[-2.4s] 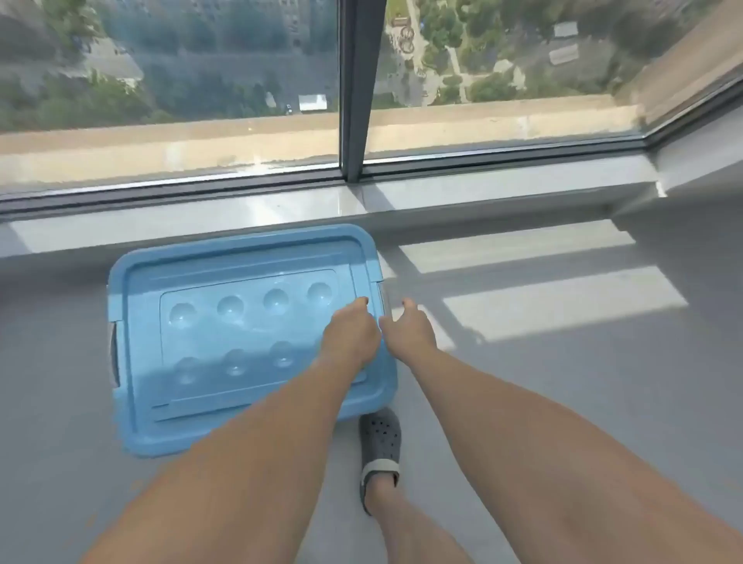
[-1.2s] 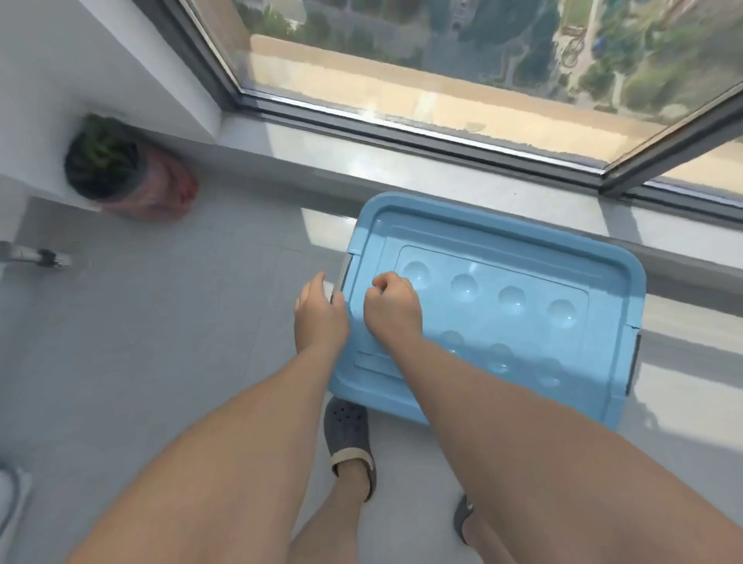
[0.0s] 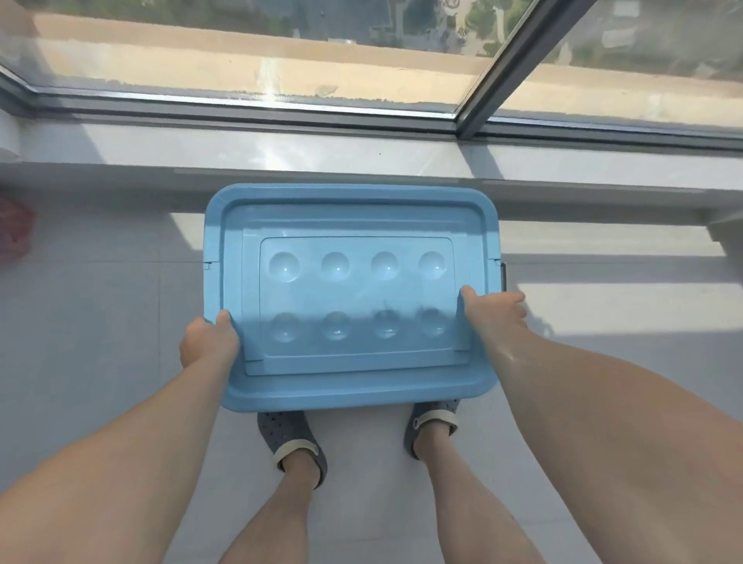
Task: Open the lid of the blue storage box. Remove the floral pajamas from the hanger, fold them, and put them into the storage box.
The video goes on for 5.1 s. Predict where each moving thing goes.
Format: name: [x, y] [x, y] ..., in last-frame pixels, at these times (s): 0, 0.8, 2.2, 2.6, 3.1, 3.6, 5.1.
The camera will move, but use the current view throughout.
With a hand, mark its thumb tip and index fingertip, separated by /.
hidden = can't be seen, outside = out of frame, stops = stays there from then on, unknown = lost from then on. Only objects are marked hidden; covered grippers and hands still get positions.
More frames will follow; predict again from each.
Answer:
blue plastic box lid: [354, 297] [383, 241] [382, 178] [360, 169] [357, 133] [357, 133] hidden
blue plastic storage box: hidden [364, 300] [364, 300] [364, 300] [361, 297] [352, 270] hidden
left hand: [220, 314]/[218, 336] [185, 228]/[188, 259] [239, 140]/[205, 163] [240, 170]/[215, 173] [218, 289]/[213, 294] [213, 276]/[220, 259] unknown
right hand: [469, 293]/[507, 305] [534, 234]/[540, 251] [489, 165]/[511, 173] [450, 173]/[493, 166] [480, 274]/[496, 276] [479, 268]/[482, 253] unknown

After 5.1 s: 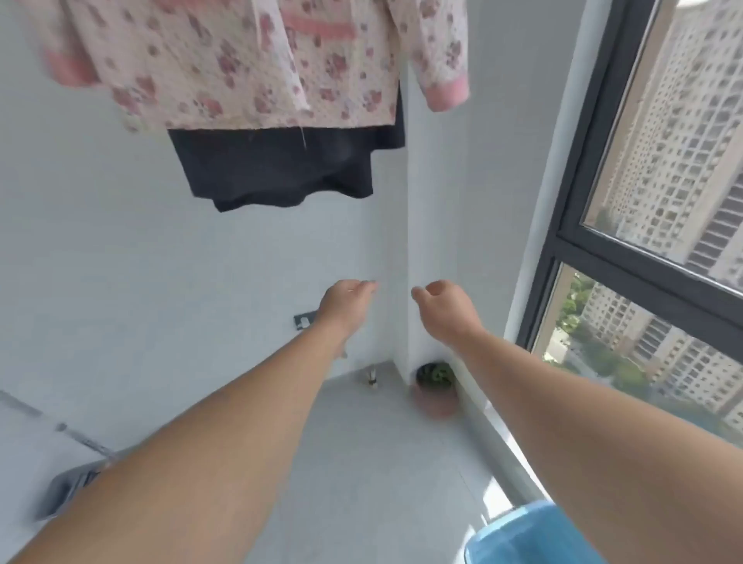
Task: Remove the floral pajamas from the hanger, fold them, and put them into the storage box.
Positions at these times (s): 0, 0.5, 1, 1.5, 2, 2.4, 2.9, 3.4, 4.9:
pink floral pajama top: [261, 60] [261, 60] [261, 60] outside outside [392, 31] [441, 183] [384, 205] [293, 172]
left hand: [373, 283]/[366, 299] outside outside outside outside outside outside outside outside
right hand: [418, 289]/[432, 300] outside outside outside outside outside outside outside outside

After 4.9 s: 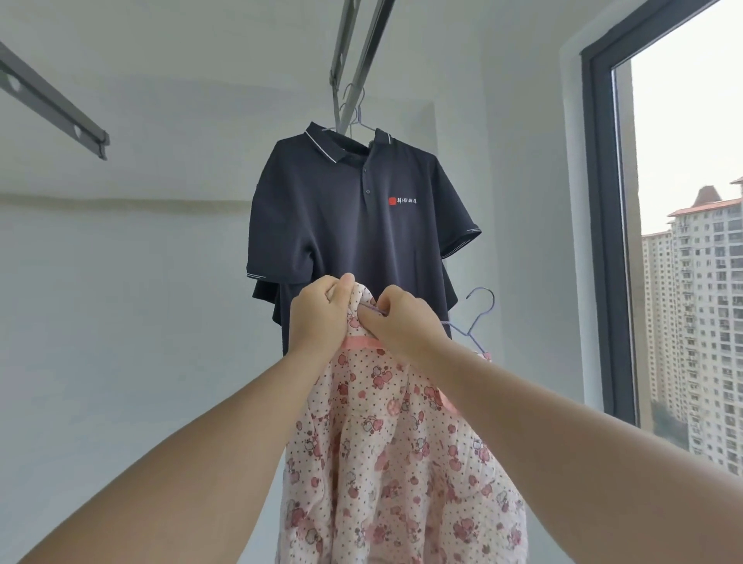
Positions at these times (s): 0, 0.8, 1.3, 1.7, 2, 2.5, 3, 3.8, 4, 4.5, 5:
pink floral pajama top: [401, 448] [389, 449] [389, 444] [395, 445] [399, 452] [397, 456] [389, 471] [402, 435] [387, 399] [391, 337] [394, 299]
purple wire hanger: [462, 334] [458, 315] [462, 320] [465, 320] [479, 328] [471, 367] [422, 335] [406, 253] [385, 216] [378, 163] [406, 135]
left hand: [345, 275]/[341, 309] [333, 273]/[337, 295] [315, 263]/[324, 285] [314, 261]/[322, 284] [323, 264]/[330, 283] [332, 274]/[350, 287] [386, 284]/[398, 307] [380, 260]/[391, 286] [370, 244]/[390, 271] [367, 180]/[379, 202] [392, 152]/[391, 179]
right hand: [365, 306]/[380, 317] [345, 282]/[374, 304] [358, 272]/[379, 295] [367, 274]/[383, 296] [381, 277]/[394, 297] [396, 292]/[404, 317] [406, 255]/[399, 269] [459, 275]/[445, 280] [415, 246]/[429, 238] [426, 223]/[447, 191] [436, 192]/[460, 188]

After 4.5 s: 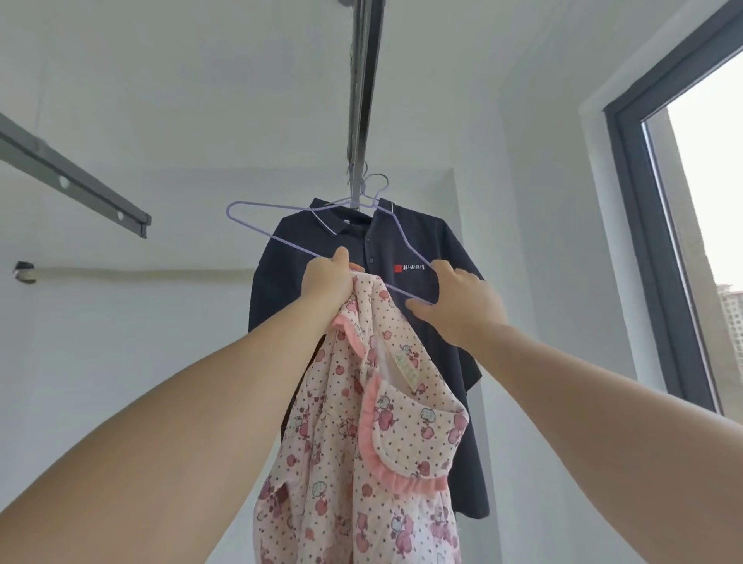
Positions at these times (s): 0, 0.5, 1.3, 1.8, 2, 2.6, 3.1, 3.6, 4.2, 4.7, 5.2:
pink floral pajama top: [362, 436] [371, 387] [353, 328] [351, 371] [348, 426] outside hidden hidden hidden hidden hidden
purple wire hanger: [354, 235] [390, 204] [355, 173] [361, 187] [362, 198] [362, 198] hidden hidden hidden hidden hidden
left hand: [341, 253]/[358, 274] [372, 222]/[375, 250] [351, 197]/[358, 213] [344, 223]/[352, 238] [339, 253]/[349, 268] [214, 418]/[184, 460] outside unknown
right hand: [410, 297]/[436, 261] [427, 261]/[455, 256] [415, 206]/[421, 185] [428, 232]/[473, 193] [410, 271]/[419, 296] [341, 530]/[353, 523] unknown

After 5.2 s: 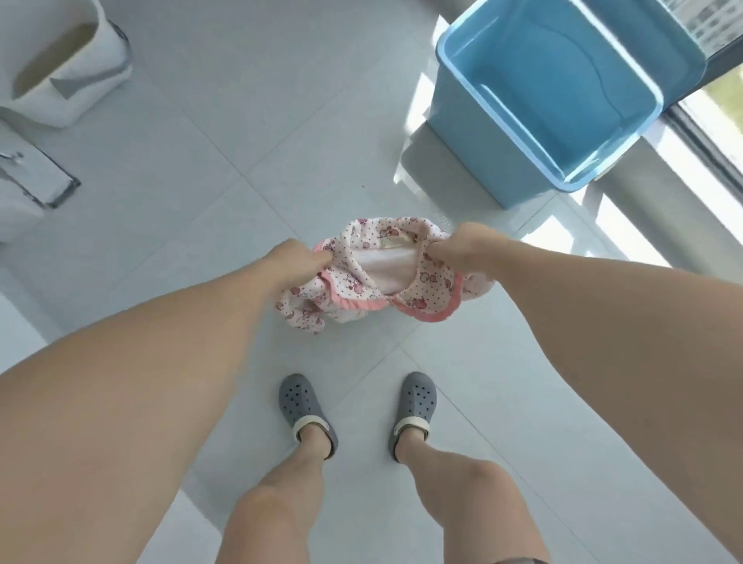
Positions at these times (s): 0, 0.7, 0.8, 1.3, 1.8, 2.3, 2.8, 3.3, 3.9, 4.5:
pink floral pajama top: [377, 279] [365, 252] [365, 251] [361, 244] [365, 236] [367, 241] [382, 261] [383, 258] [379, 262] [378, 264]
left hand: [327, 265]/[309, 277] [324, 202]/[323, 198] [320, 195]/[323, 189] [333, 224]/[322, 223] [370, 279]/[375, 268] [401, 272]/[397, 267] [353, 274]/[348, 267] [330, 301]/[330, 305] [293, 276]/[299, 284] [260, 256]/[252, 256]
right hand: [434, 250]/[453, 263] [404, 203]/[413, 201] [411, 194]/[410, 194] [393, 226]/[393, 236] [408, 286]/[407, 285] [406, 290]/[404, 289] [411, 280]/[415, 278] [351, 278]/[351, 282] [354, 274]/[362, 283] [367, 270]/[368, 280]

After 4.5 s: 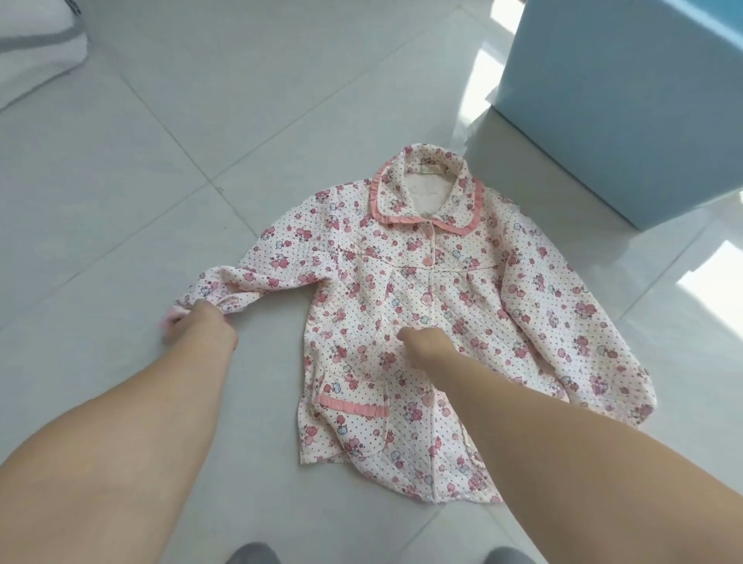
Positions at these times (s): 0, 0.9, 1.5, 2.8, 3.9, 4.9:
pink floral pajama top: [424, 320] [437, 332] [435, 328] [434, 324] [417, 322] [414, 323]
left hand: [208, 301]/[195, 302] [394, 258]/[404, 280] [387, 253]/[392, 264] [466, 290]/[466, 291] [349, 237]/[341, 235] [335, 378]/[312, 396]
right hand: [405, 331]/[407, 351] [480, 224]/[477, 232] [501, 245]/[488, 259] [637, 318]/[645, 316] [489, 281]/[484, 285] [533, 414]/[534, 413]

